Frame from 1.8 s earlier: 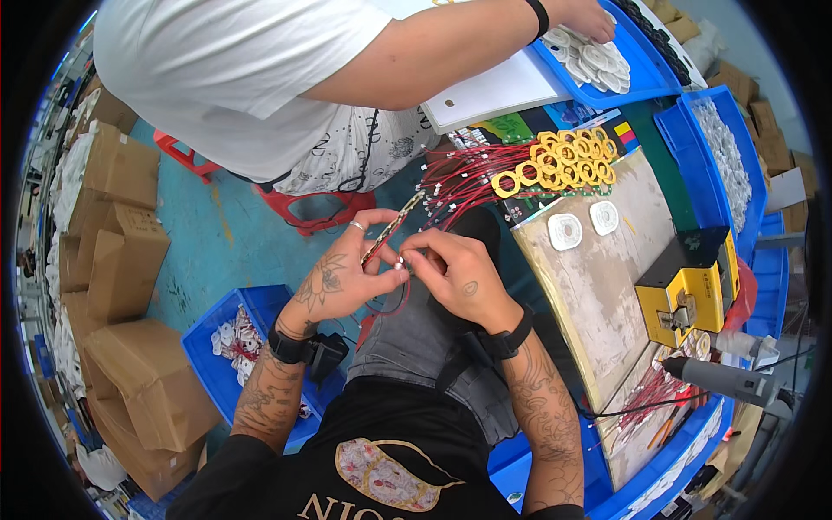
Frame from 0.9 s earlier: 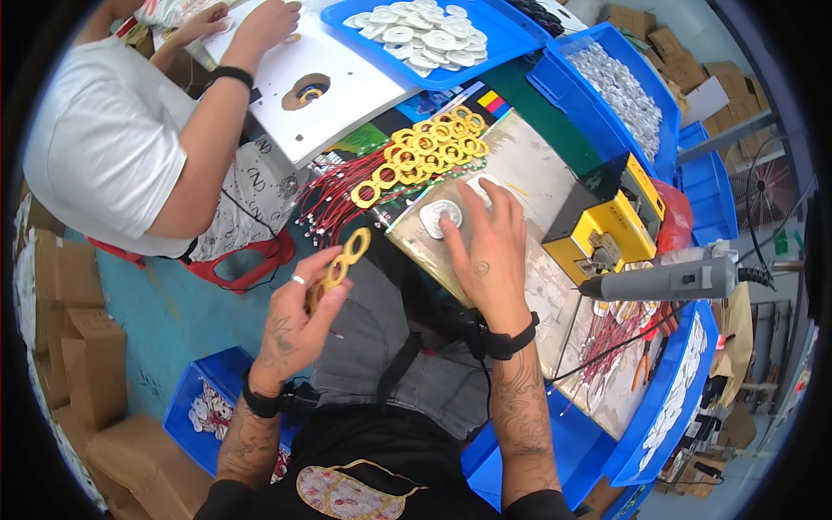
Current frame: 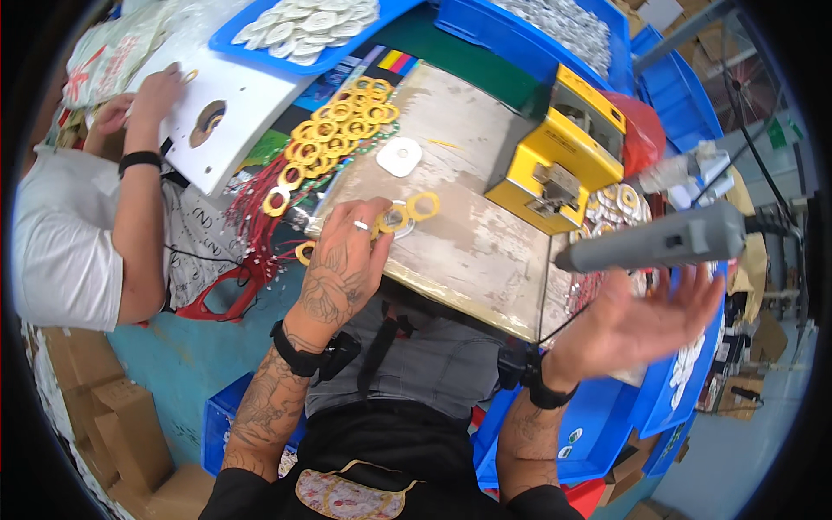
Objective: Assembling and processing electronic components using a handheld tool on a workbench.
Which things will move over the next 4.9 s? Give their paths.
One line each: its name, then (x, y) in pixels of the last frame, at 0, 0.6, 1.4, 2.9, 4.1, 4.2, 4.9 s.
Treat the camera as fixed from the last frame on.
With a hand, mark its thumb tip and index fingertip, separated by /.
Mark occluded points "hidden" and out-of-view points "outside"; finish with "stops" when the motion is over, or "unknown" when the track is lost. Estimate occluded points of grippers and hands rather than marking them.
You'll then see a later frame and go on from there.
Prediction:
strip of yellow ring circuit boards with red wires: (377, 225) (360, 263) (415, 261) (420, 256) (429, 266) stops
gray electric screwdriver: (657, 243) (658, 298) (651, 306) (681, 220) (592, 218) (592, 218) (585, 212)
white plastic housing: (397, 221) (464, 258) stops
left hand: (384, 240)/(383, 205) (375, 299)/(365, 256) (406, 281)/(432, 256) (416, 280)/(437, 257) (429, 281)/(449, 259) stops
right hand: (614, 268)/(715, 284) (636, 300)/(685, 262) (628, 315)/(676, 264) (675, 209)/(657, 163) (533, 209)/(531, 185) (534, 207)/(533, 183) (513, 206)/(518, 196)

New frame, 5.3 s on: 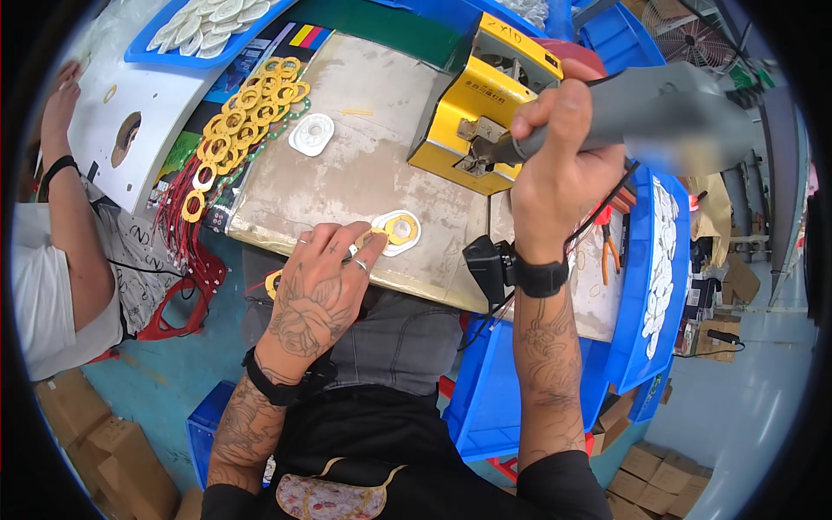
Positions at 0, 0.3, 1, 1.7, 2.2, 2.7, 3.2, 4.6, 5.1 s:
strip of yellow ring circuit boards with red wires: (360, 242) (361, 242) (361, 249) (357, 246) (379, 314) (282, 172) (325, 157) (361, 226) (365, 224)
gray electric screwdriver: (618, 114) (603, 115) (515, 182) (542, 192) (581, 235) (581, 235) (581, 235) (602, 286) (609, 278)
white plastic housing: (397, 233) (397, 233) (397, 233) (397, 233) (428, 320) (605, 173) hidden hidden hidden
white plastic housing: (311, 134) (311, 134) (311, 134) (311, 134) (311, 134) (311, 134) (341, 146) (405, 217) (405, 217)
left hand: (361, 266)/(380, 238) (362, 265)/(381, 238) (364, 274)/(379, 242) (355, 273)/(375, 241) (375, 325)/(394, 312) (288, 184)/(282, 145) (336, 160)/(337, 121) (359, 248)/(387, 222) (363, 252)/(383, 223)
right hand: (574, 86)/(560, 69) (546, 95)/(542, 86) (419, 182)/(423, 153) (437, 219)/(493, 159) (429, 329)/(436, 298) (611, 176)/(620, 170) (394, 191)/(550, 104) (531, 268)/(606, 219) (539, 270)/(612, 223)

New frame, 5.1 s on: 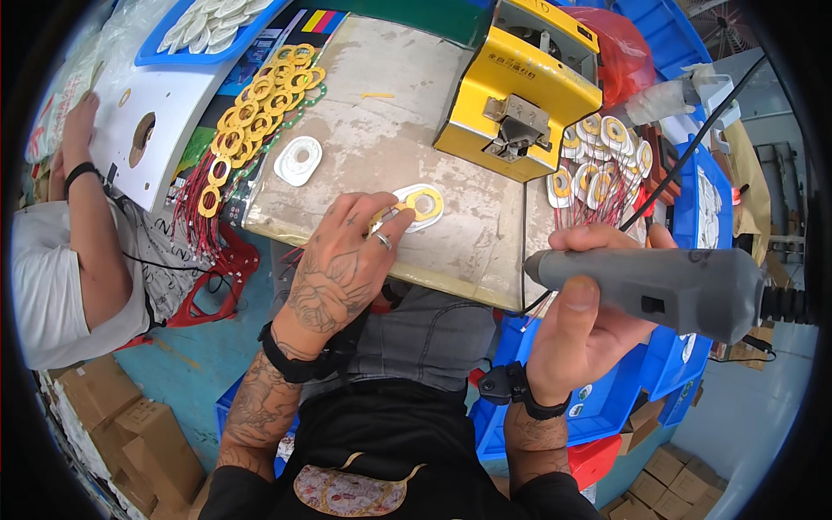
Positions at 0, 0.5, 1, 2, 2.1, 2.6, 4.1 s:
strip of yellow ring circuit boards with red wires: (387, 214) (386, 215) (392, 220) (405, 231) (405, 232) (405, 233) (411, 240)
gray electric screwdriver: (653, 285) (647, 266) (655, 225) (585, 173) (582, 174) (567, 180) (537, 199)
left hand: (386, 244)/(407, 213) (384, 242)/(407, 211) (386, 244)/(412, 218) (397, 258)/(423, 230) (397, 257)/(423, 230) (399, 258)/(426, 229) (406, 273)/(427, 240)
right hand: (573, 277)/(658, 221) (577, 264)/(654, 194) (632, 235)/(649, 153) (523, 158)/(528, 124) (515, 161)/(525, 127) (486, 172)/(502, 145) (451, 201)/(475, 156)

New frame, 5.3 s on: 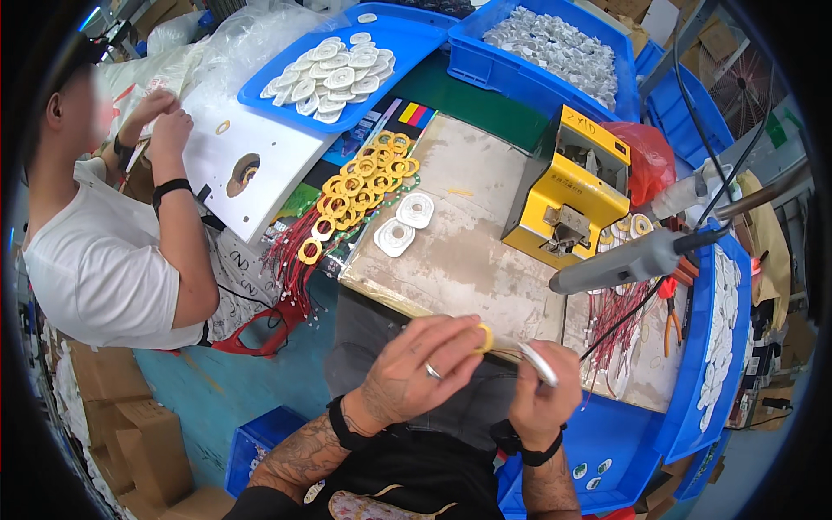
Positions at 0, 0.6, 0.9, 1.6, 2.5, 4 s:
strip of yellow ring circuit boards with red wires: (465, 339) (416, 277) (430, 309) (426, 281) (457, 301) (465, 297)
gray electric screwdriver: (621, 265) (621, 265) (621, 265) (621, 265) (650, 298) (610, 287)
white plastic housing: (538, 364) (684, 287) (669, 253) hidden hidden hidden
white plastic housing: (394, 237) (416, 255) (450, 290) (492, 299) stops
left hand: (467, 358)/(478, 332) (414, 290)/(409, 254) (426, 323)/(441, 288) (433, 297)/(431, 291) (453, 331)/(461, 307) (458, 321)/(480, 299)
right hand: (518, 368)/(536, 350) (690, 291)/(688, 276) (665, 265)/(677, 253) (690, 287)/(706, 270) (603, 292)/(661, 266) (614, 302)/(651, 247)

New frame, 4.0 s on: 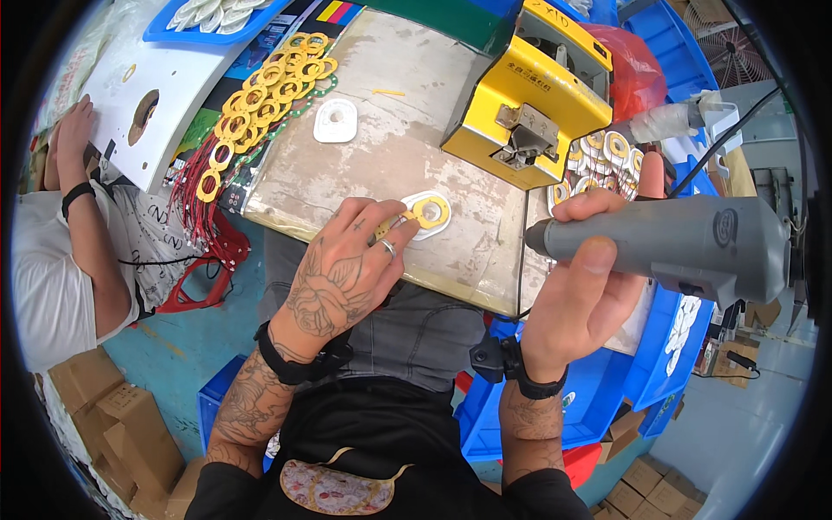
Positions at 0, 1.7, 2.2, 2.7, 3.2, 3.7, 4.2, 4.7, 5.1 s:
strip of yellow ring circuit boards with red wires: (397, 221) (411, 233) (411, 232) (409, 230) (408, 233) (402, 233) (405, 232) (434, 306) (316, 135)
gray electric screwdriver: (666, 242) (594, 191) (578, 179) (674, 128) (618, 179) (555, 192) (567, 195) (624, 217) (624, 217)
white plastic housing: (425, 214) (425, 214) (425, 214) (425, 214) (425, 214) (425, 214) (425, 214) (484, 302) (697, 250)
left hand: (390, 252)/(416, 223) (396, 265)/(421, 237) (397, 265)/(421, 238) (399, 261)/(425, 236) (397, 264)/(421, 238) (399, 265)/(424, 236) (398, 263)/(419, 239) (423, 323)/(442, 303) (317, 144)/(310, 104)
right hand: (606, 242)/(648, 171) (527, 174)/(526, 128) (502, 168)/(502, 151) (645, 93)/(627, 69) (554, 151)/(547, 113) (462, 187)/(472, 156) (462, 196)/(501, 152) (467, 312)/(475, 288) (693, 266)/(700, 248)

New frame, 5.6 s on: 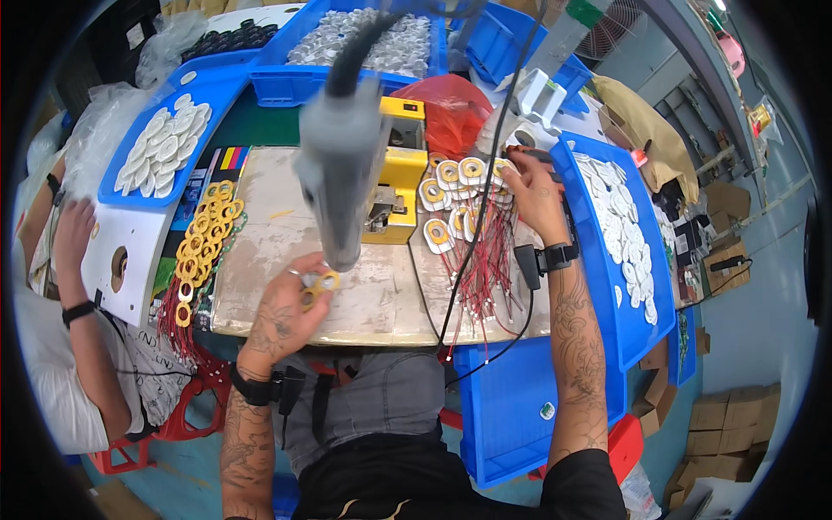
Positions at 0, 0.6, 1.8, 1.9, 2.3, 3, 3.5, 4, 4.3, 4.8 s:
strip of yellow ring circuit boards with red wires: (318, 287) (276, 308) (324, 290) (325, 290) (330, 294) (333, 297) stops
gray electric screwdriver: (339, 169) (445, 195) (502, 200) (500, 190) (487, 126) (457, 202) (445, 202) (504, 122) (483, 135) (466, 206)
left hand: (322, 296)/(315, 260) (285, 325)/(283, 307) (325, 312)/(328, 294) (325, 313)/(328, 294) (328, 319)/(331, 298) (330, 326)/(334, 303) (331, 325)/(334, 302) (333, 324)/(338, 303) (332, 326)/(338, 304) (334, 331)/(337, 307)
right hand: (507, 171)/(512, 158) (341, 268)/(422, 164) (438, 235)/(448, 173) (444, 225)/(443, 168) (387, 145)/(388, 125) (342, 234)/(351, 204) (343, 237)/(350, 219) (396, 142)/(400, 124) (377, 152)/(382, 141) (344, 232)/(349, 206)

